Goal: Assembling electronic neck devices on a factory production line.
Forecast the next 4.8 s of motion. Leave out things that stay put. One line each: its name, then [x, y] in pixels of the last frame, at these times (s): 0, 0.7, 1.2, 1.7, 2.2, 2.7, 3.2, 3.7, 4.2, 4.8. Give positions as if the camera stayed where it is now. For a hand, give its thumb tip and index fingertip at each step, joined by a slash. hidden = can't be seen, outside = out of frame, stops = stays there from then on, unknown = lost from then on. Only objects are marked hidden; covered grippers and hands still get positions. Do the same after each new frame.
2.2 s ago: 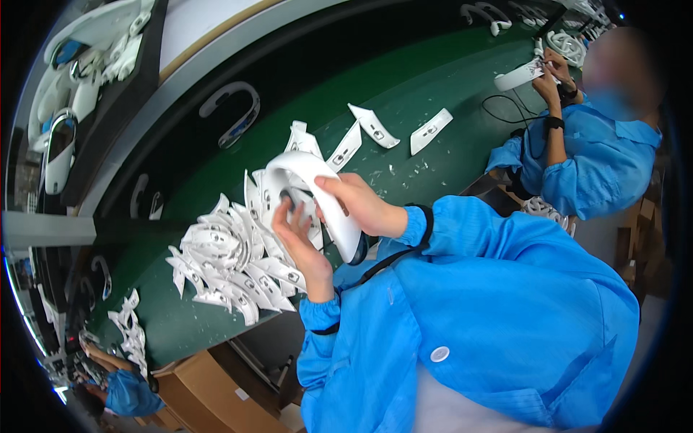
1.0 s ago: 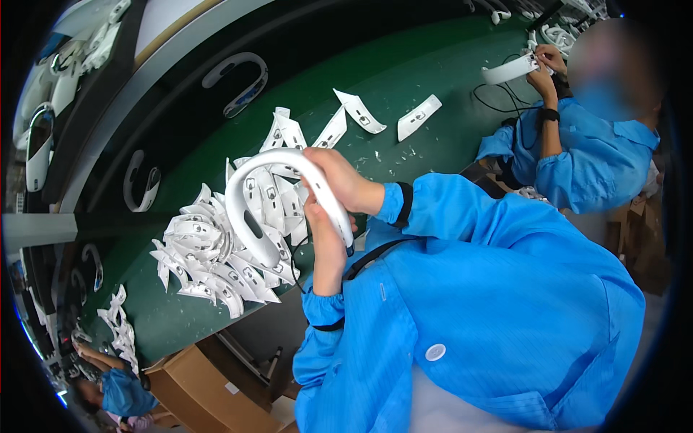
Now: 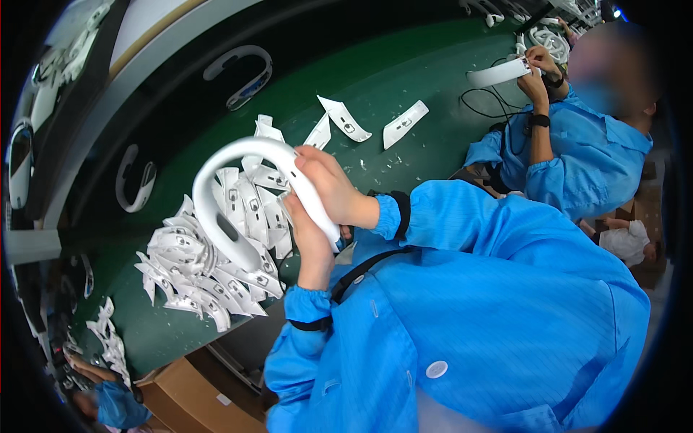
white U-shaped neck device: [265, 155] [292, 177] [336, 172] [407, 110] [390, 47] [389, 18] [392, 14] [395, 8] stops
white U-shaped neck device: [247, 68] [247, 68] [247, 68] [247, 68] [247, 68] [247, 68] [272, 65] [297, 63] [259, 237] [220, 251]
left hand: [285, 197]/[323, 194] [312, 222]/[314, 201] [329, 240]/[312, 213] [352, 186]/[357, 171] [347, 163]/[343, 151] [360, 203]/[332, 189] [365, 187]/[342, 185] [364, 163]/[352, 157] [195, 272]/[220, 210] [163, 286]/[183, 224]
right hand: [300, 158]/[290, 166] [316, 187]/[300, 165] [317, 213]/[306, 179] [394, 168]/[365, 156] [385, 155]/[371, 113] [369, 48]/[375, 38] [323, 71]/[318, 60] [326, 36]/[312, 42] [341, 232]/[343, 241] [260, 262]/[250, 257]

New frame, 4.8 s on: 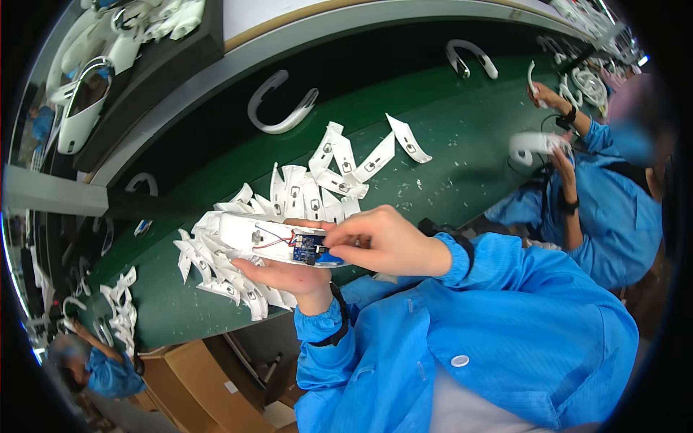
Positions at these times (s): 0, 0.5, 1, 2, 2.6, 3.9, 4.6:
white U-shaped neck device: [279, 240] [257, 243] [257, 245] [269, 252] [276, 250] [322, 253] [324, 253]
left hand: [231, 262]/[264, 207] [235, 265]/[273, 213] [245, 263]/[273, 210] [251, 267]/[275, 219] [240, 258]/[286, 222] [272, 226]/[336, 219] [275, 227]/[321, 202]
right hand: [343, 253]/[333, 247] [324, 249]/[318, 244] [329, 249]/[322, 243] [335, 257]/[330, 252] [355, 218]/[354, 221] [405, 213]/[395, 210] [349, 280]/[340, 269]

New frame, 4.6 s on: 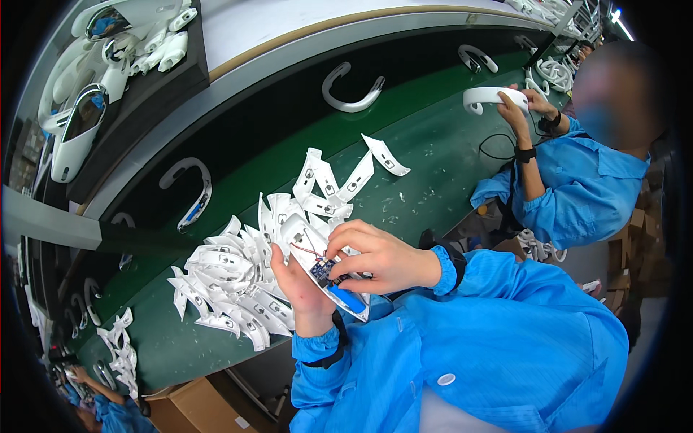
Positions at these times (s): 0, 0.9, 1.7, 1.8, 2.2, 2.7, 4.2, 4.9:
white U-shaped neck device: [321, 265] [329, 273] [320, 280] [318, 281] [323, 273] [322, 277] [319, 266] [328, 271]
curved white plastic cover panel: [344, 240] [344, 240] [364, 254] [364, 258] [375, 232] [393, 265] [359, 270] [399, 234]
left hand: [271, 246]/[311, 219] [287, 259]/[335, 246] [276, 274]/[314, 251] [276, 274]/[314, 251] [289, 260]/[325, 248] [285, 263]/[319, 248] [289, 259]/[316, 238] [294, 259]/[328, 241]
right hand: [348, 287]/[338, 277] [377, 232]/[375, 223] [355, 253]/[345, 246] [359, 251]/[348, 242] [349, 224]/[338, 210] [393, 243]/[362, 230] [345, 285]/[333, 265] [349, 230]/[335, 215]

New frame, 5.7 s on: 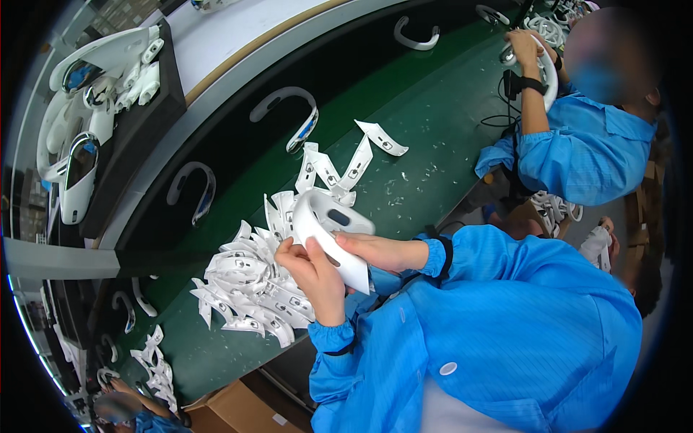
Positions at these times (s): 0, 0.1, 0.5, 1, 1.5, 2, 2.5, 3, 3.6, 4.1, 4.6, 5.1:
white U-shaped neck device: [328, 220] [332, 218] [357, 189] [411, 135] [427, 156] [388, 151] [397, 135] [401, 130] [391, 138] [392, 138] [381, 158] [383, 153]
curved white plastic cover panel: [329, 246] [333, 246] [344, 237] [365, 210] [385, 224] [366, 240] [385, 236] [380, 229] [376, 244] [395, 244] [390, 248] [385, 238]
left hand: [306, 245]/[303, 236] [323, 243]/[304, 235] [345, 247]/[309, 227] [373, 232]/[327, 215] [338, 225]/[318, 209] [282, 213]/[307, 211] [290, 202]/[312, 199] [300, 201]/[312, 199] [295, 209]/[305, 214] [294, 199]/[309, 195] [285, 197]/[300, 191] [293, 225]/[303, 211]
right hand: [337, 241]/[319, 247] [340, 241]/[322, 241] [343, 225]/[322, 238] [359, 215]/[330, 212] [374, 253]/[344, 226] [373, 268]/[358, 264] [365, 239]/[370, 272] [373, 262]/[368, 261] [366, 271]/[356, 269] [372, 252]/[364, 270] [366, 244]/[356, 263] [374, 248]/[341, 237]

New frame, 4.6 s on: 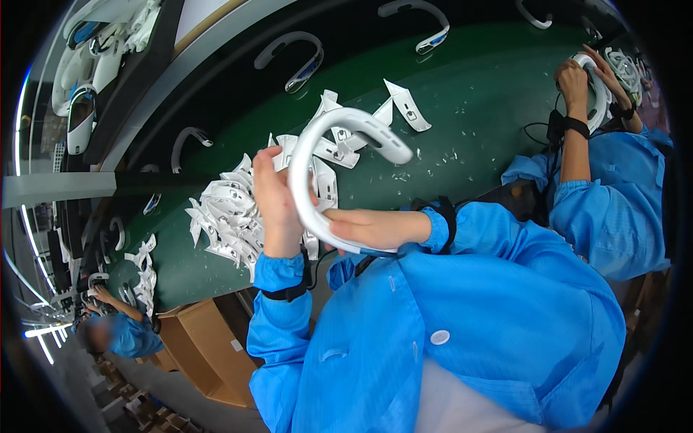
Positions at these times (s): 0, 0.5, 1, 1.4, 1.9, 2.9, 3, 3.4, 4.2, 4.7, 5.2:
white U-shaped neck device: [303, 160] [310, 154] [327, 115] [328, 108] [329, 104] [329, 79] [318, 60] [325, 27] stops
white U-shaped neck device: [298, 53] [298, 53] [298, 53] [298, 53] [298, 53] [298, 53] [298, 53] [385, 16] outside [313, 133] [295, 154]
curved white plastic cover panel: [337, 240] [335, 229] [359, 178] [367, 164] [363, 157] [364, 136] [350, 112] [331, 50] stops
left hand: [260, 153]/[282, 147] [259, 184]/[280, 169] [294, 182]/[309, 162] [347, 170]/[358, 163] [336, 159]/[351, 153] [330, 161]/[332, 157] [313, 173]/[317, 169] [325, 188]/[329, 188] [368, 113]/[394, 111] [257, 171]/[298, 136] [272, 207]/[294, 149]
right hand: [329, 220]/[320, 234] [335, 228]/[313, 203] [342, 134]/[324, 152] [339, 97]/[334, 129] [362, 124]/[345, 139] [349, 121]/[349, 118] [344, 94]/[342, 98] [355, 53]/[352, 48] [434, 47]/[426, 41] [381, 170]/[376, 165] [352, 181]/[347, 178]

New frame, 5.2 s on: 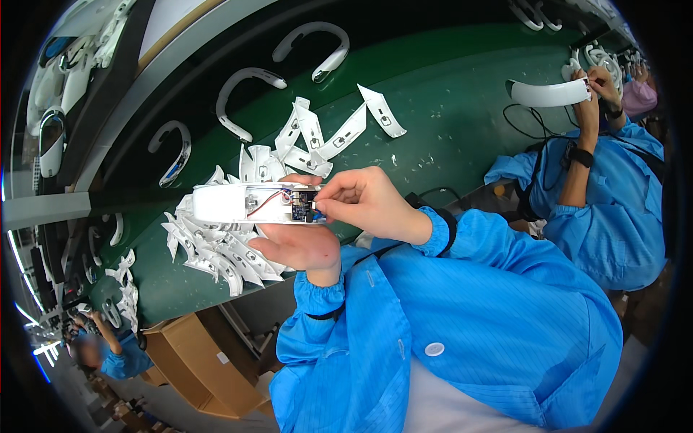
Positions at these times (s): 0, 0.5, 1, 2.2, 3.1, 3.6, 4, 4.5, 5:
white U-shaped neck device: [260, 204] [265, 186] [253, 200] [307, 293] [301, 262] [301, 262] [277, 293] [243, 328] [237, 287]
left hand: [243, 242]/[263, 176] [249, 246]/[265, 175] [232, 240]/[250, 177] [233, 210]/[284, 176] [232, 210]/[282, 184] [231, 210]/[285, 187] [231, 211]/[287, 184] [230, 214]/[286, 185] [229, 212]/[288, 194]
right hand: [324, 207]/[318, 204] [328, 204]/[322, 199] [328, 194]/[331, 188] [317, 244]/[315, 234] [317, 248]/[308, 234] [316, 248]/[310, 235] [317, 251]/[308, 239] [316, 251]/[308, 242] [326, 158]/[323, 143]

